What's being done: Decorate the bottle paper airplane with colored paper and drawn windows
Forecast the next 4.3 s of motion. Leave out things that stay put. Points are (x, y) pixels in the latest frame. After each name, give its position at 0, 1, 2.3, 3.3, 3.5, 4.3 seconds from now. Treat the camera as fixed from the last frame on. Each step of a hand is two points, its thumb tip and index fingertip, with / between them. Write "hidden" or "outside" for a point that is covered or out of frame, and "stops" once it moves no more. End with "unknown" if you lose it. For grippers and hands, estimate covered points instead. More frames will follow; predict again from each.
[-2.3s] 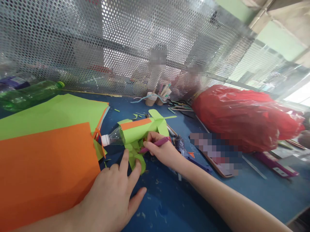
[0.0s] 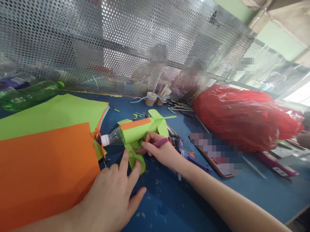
green and orange paper-covered bottle airplane: (136, 131) (136, 131) (136, 131) (139, 131) (139, 131) (142, 131)
purple pen: (153, 146) (153, 146) (171, 135) (193, 133) (189, 133) (180, 145)
left hand: (137, 180)/(136, 165) (137, 181)/(136, 165) (137, 181)/(136, 163) (149, 114)/(142, 136) (139, 111)/(142, 135) (146, 114)/(148, 126)
right hand: (142, 143)/(148, 146) (142, 143)/(148, 146) (165, 120)/(163, 134) (190, 116)/(182, 127) (186, 116)/(174, 119) (156, 135)/(163, 132)

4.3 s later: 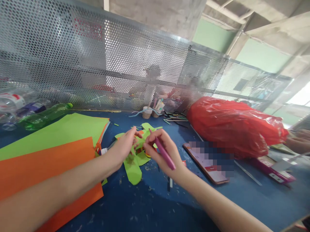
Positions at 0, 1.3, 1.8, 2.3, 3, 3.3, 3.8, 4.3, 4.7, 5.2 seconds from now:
green and orange paper-covered bottle airplane: (137, 142) (129, 129) (124, 132) (120, 132) (120, 145) (121, 147) (117, 148) stops
purple pen: (164, 152) (163, 148) (150, 157) (153, 153) (152, 150) (152, 151) (159, 154) (151, 158) (149, 158) (148, 159)
left hand: (138, 127)/(141, 137) (131, 117)/(122, 124) (124, 122)/(119, 132) (119, 129)/(116, 134) (132, 178)/(131, 183) (132, 181)/(134, 174) (135, 190)/(135, 173) (135, 191)/(138, 175) (134, 191)/(138, 175) (132, 190)/(136, 176)
right hand: (145, 145)/(150, 142) (149, 139)/(154, 138) (137, 156)/(142, 147) (148, 143)/(147, 142) (148, 148)/(143, 147) (150, 149)/(145, 147) (144, 146)/(142, 149) (138, 154)/(144, 156) (138, 155)/(143, 157) (136, 156)/(141, 159)

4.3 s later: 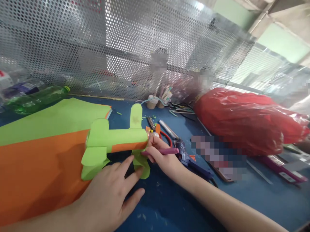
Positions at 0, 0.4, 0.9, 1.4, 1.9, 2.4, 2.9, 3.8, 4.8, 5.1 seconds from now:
purple pen: (160, 152) (158, 152) (156, 153) (155, 154) (155, 154) (157, 152) (157, 157) (156, 153) (156, 152) (153, 154)
right hand: (145, 147)/(152, 149) (144, 147)/(150, 150) (142, 148)/(148, 152) (140, 150)/(147, 154) (143, 150)/(149, 154) (146, 151)/(151, 153) (143, 157)/(148, 159) (144, 152)/(150, 154) (144, 153)/(149, 154) (139, 152)/(145, 154)

